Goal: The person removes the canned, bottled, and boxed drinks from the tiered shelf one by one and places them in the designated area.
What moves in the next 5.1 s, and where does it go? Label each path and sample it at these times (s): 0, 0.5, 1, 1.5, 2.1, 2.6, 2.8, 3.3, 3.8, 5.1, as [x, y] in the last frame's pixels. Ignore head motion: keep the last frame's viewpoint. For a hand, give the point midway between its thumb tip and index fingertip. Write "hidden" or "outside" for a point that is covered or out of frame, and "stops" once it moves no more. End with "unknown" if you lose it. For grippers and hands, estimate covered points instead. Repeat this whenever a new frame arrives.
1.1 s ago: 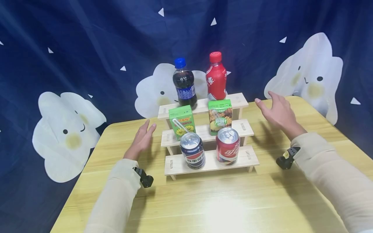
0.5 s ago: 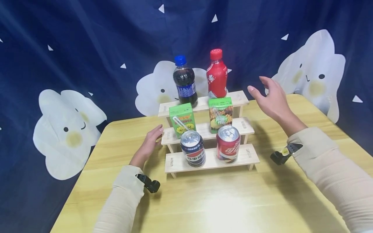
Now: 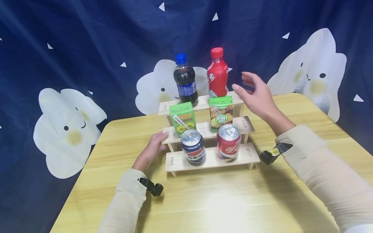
red plastic drink bottle: [217, 75] [217, 75] [217, 75] [218, 75] [226, 74] [236, 73] [240, 73] [252, 72] [266, 76] [272, 111]
right hand: [239, 78] [226, 75] [219, 75] [221, 76] [229, 75] [239, 74] [243, 74] [255, 71] [266, 76] [274, 110]

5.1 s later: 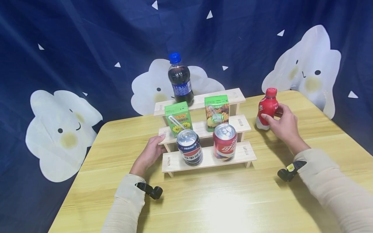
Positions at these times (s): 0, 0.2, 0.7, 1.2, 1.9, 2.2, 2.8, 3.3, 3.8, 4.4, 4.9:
right hand: [270, 108] [270, 109] [270, 112] [272, 107] [267, 76] [252, 72] [223, 69] [199, 69] [188, 70] [181, 70] [179, 71]

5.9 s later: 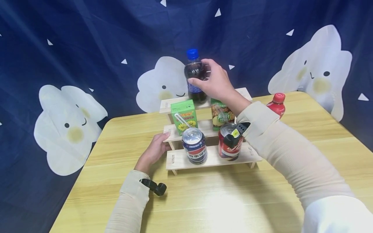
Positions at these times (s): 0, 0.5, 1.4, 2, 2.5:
cola bottle with blue cap: [195, 76] [201, 76] [217, 74] [231, 72] [242, 71]
right hand: [195, 68] [202, 68] [218, 66] [233, 64] [244, 62]

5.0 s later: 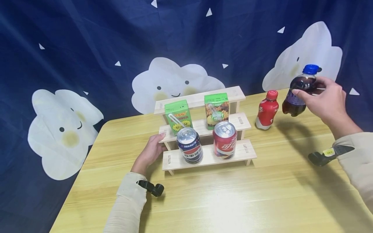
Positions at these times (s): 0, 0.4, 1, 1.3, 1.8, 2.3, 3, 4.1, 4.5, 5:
cola bottle with blue cap: [301, 91] [301, 102] [296, 108] stops
right hand: [304, 83] [303, 95] [299, 102] [298, 102] [298, 103] [301, 103] [295, 98] [243, 105] [229, 105] [221, 105]

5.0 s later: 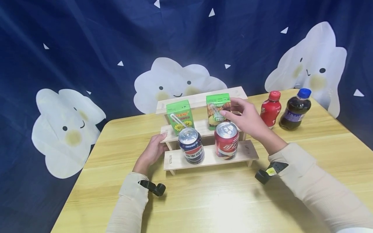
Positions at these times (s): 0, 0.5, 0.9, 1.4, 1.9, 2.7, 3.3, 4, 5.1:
green juice carton with mixed fruit picture: [219, 110] [219, 110] [223, 110] [231, 111] [242, 111] [262, 109] [275, 113] [275, 126] [275, 131]
right hand: [223, 106] [223, 106] [226, 106] [234, 106] [245, 105] [267, 103] [280, 108] [280, 121] [279, 126]

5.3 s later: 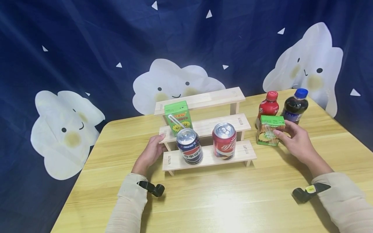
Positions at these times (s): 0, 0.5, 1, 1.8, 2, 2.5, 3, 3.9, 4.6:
right hand: [276, 126] [281, 119] [272, 111] [230, 106] [221, 105] [202, 106] [192, 106] [181, 108] [183, 108]

